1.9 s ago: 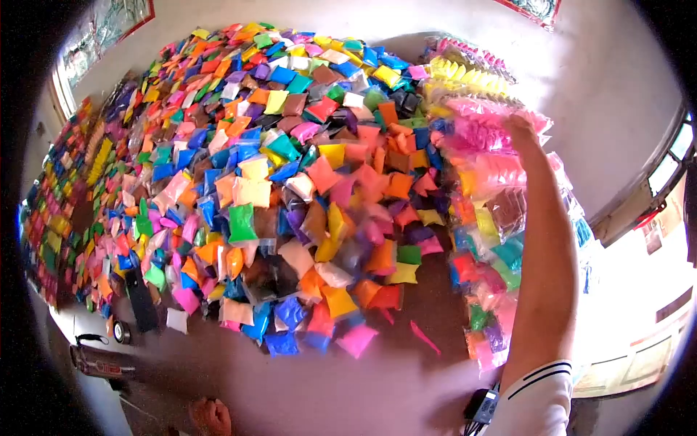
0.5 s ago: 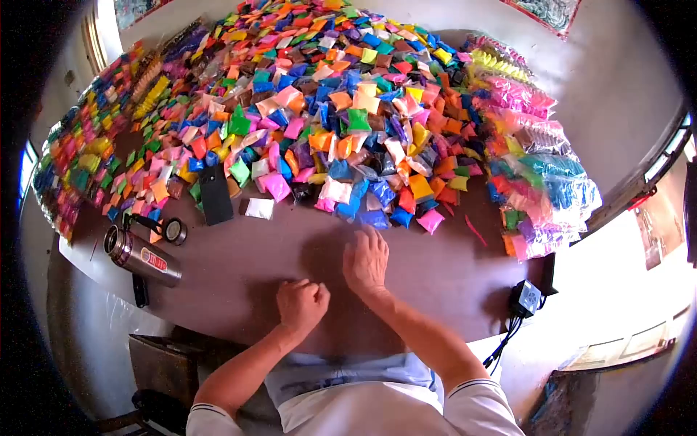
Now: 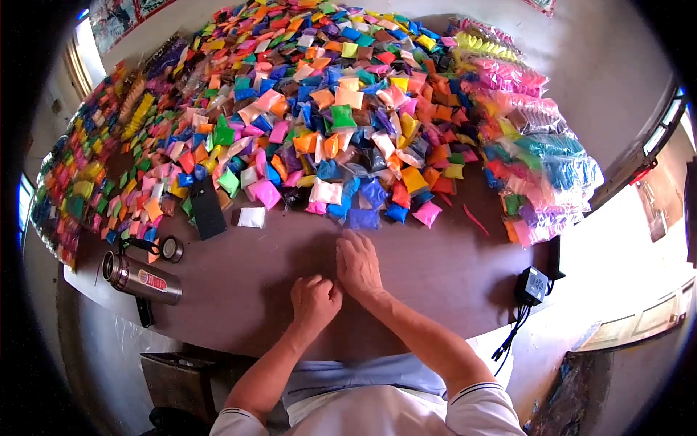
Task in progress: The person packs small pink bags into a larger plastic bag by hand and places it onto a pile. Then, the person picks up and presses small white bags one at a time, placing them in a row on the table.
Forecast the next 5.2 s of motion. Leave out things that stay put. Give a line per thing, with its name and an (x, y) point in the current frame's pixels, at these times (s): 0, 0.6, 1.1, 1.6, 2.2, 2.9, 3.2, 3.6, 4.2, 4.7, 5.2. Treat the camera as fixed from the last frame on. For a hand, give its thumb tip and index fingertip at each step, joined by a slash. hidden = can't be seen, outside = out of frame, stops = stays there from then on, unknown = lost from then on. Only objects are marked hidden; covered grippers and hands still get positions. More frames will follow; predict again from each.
small pinkish-white packet: (326, 192) (319, 192) (316, 202) (334, 275) (332, 269) (337, 278) (338, 274) (328, 268) (339, 272) stops
left hand: (337, 286)/(328, 295) (322, 275)/(311, 290) (324, 275)/(316, 290) (330, 279)/(327, 284) (328, 279)/(326, 282) (333, 287)/(332, 289) (331, 282)/(331, 286) (317, 276)/(324, 283) (331, 282)/(331, 283) (331, 280)/(331, 285) (324, 279)/(328, 290)
right hand: (341, 252)/(342, 240) (330, 197)/(331, 179) (320, 211)/(317, 195) (336, 280)/(331, 269) (331, 271)/(328, 277) (332, 274)/(329, 279) (329, 272)/(327, 277) (333, 266)/(332, 276) (332, 263)/(329, 273) (329, 273)/(330, 280) (349, 259)/(332, 260)

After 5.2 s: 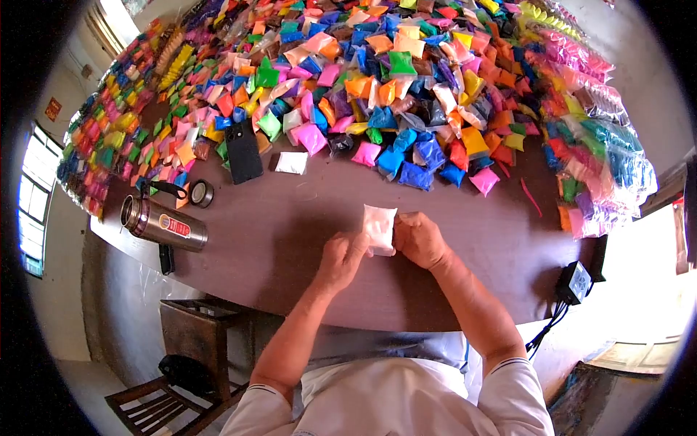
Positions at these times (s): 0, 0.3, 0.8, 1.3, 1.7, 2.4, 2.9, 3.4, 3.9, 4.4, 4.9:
left hand: (366, 237)/(368, 250) (374, 237)/(372, 249) (373, 244)/(375, 246) (369, 240)/(371, 245) (367, 234)/(376, 242) (375, 245)/(369, 249) (382, 245)/(374, 245) (380, 246)/(370, 249) (367, 237)/(368, 235) (379, 243)/(374, 240) (374, 241)/(369, 244)
right hand: (397, 218)/(377, 217) (393, 231)/(374, 225) (372, 237)/(374, 237) (371, 235)/(366, 234) (400, 226)/(365, 220) (376, 227)/(378, 233) (378, 228)/(374, 234) (381, 224)/(374, 227) (379, 224)/(370, 224) (375, 230)/(369, 233) (377, 222)/(372, 225)

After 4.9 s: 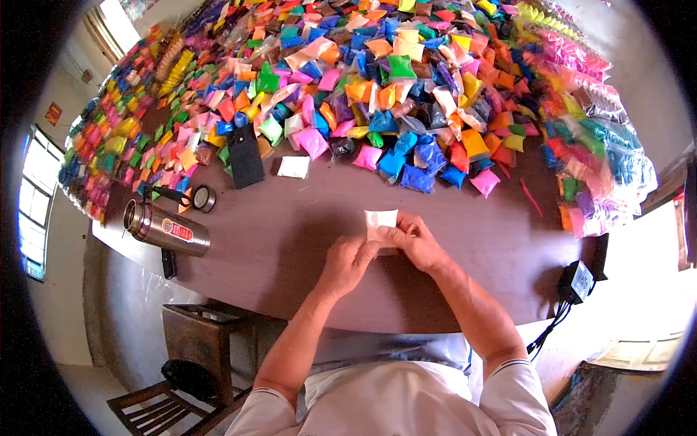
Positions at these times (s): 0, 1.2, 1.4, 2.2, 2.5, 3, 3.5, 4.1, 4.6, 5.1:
small pinkish-white packet: (381, 228) (382, 229) (384, 233) (381, 231) (382, 231) (383, 229) (389, 219) (323, 212) stops
small dark blue packet: (430, 156) (430, 156) (430, 156) (430, 156) (430, 156) (430, 156) (430, 156) (430, 156) (449, 163) hidden
right hand: (379, 224)/(374, 228) (383, 222)/(376, 225) (385, 223)/(379, 223) (378, 236)/(378, 237) (378, 232)/(375, 235) (378, 232)/(374, 236) (386, 218)/(398, 204) (341, 198)/(342, 181) (450, 175)/(456, 158) (437, 173)/(443, 161)

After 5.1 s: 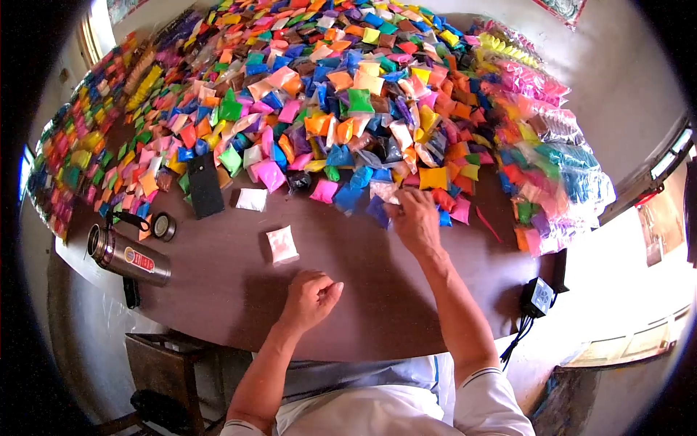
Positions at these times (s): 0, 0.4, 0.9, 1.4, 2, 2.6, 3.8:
small pinkish-white packet: (383, 192) (383, 192) (383, 208) (330, 267) (338, 269) (343, 270) (346, 270)
small dark blue packet: (379, 211) (397, 219) (394, 227) stops
left hand: (342, 285)/(328, 293) (340, 286)/(328, 294) (340, 286)/(327, 293) (334, 286)/(331, 274) (341, 292)/(337, 285) (342, 291)/(339, 285) (341, 287)/(332, 289)
right hand: (393, 206)/(398, 195) (405, 208)/(405, 205) (393, 213)/(397, 189) (337, 282)/(336, 272) (338, 268)/(332, 264) (337, 272)/(331, 270) (341, 267)/(336, 264)

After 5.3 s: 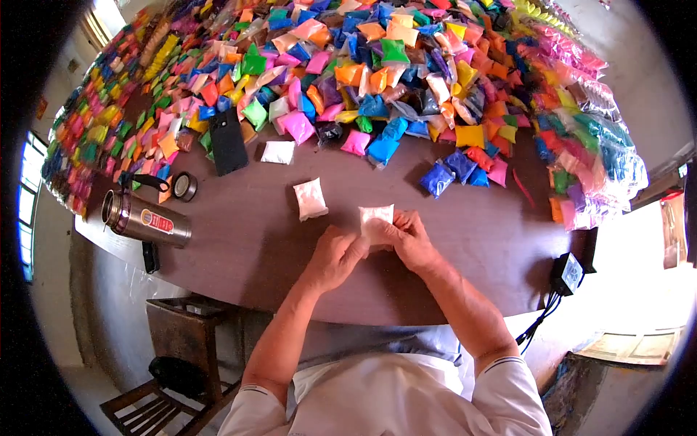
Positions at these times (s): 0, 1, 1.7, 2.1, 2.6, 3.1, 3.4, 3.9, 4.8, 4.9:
right hand: (375, 220)/(363, 231) (370, 228)/(364, 232) (387, 230)/(378, 229) (367, 231)/(368, 233) (381, 218)/(370, 223) (374, 224)/(363, 238) (380, 214)/(365, 234) (387, 224)/(369, 227) (375, 226)/(372, 227) (377, 227)/(372, 224)

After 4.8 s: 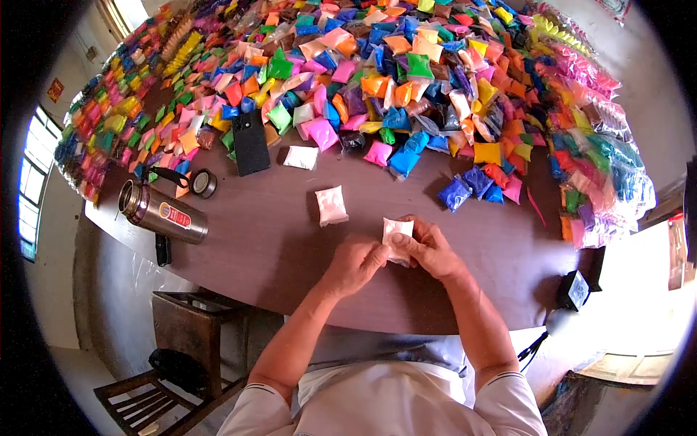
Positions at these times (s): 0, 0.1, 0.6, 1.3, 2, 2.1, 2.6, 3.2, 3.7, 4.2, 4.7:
small pinkish-white packet: (331, 205) (331, 205) (331, 205) (331, 205) (291, 197) stops
small pinkish-white packet: (397, 239) (400, 242) (393, 219) (336, 205) (310, 198) (314, 201) (321, 199) stops
small pinkish-white packet: (468, 130) (468, 130) (468, 130) (468, 130) (468, 130) (468, 130) (483, 129) (407, 214) (390, 233) (394, 235) (397, 240)
left hand: (390, 248)/(381, 257) (395, 251)/(384, 255) (392, 261)/(379, 261) (387, 263)/(382, 260) (394, 262)/(392, 245) (390, 265)/(388, 251) (395, 262)/(381, 263) (391, 258)/(383, 258) (393, 245)/(390, 252) (393, 251)/(385, 259) (394, 251)/(385, 262)
right hand: (395, 235)/(392, 236) (396, 237)/(392, 233) (394, 214)/(395, 205) (341, 207)/(344, 181) (301, 207)/(308, 189) (309, 198)/(315, 186) (483, 140)/(494, 125) (417, 228)/(416, 214) (387, 241)/(380, 235) (393, 240)/(382, 245) (416, 224)/(396, 236)

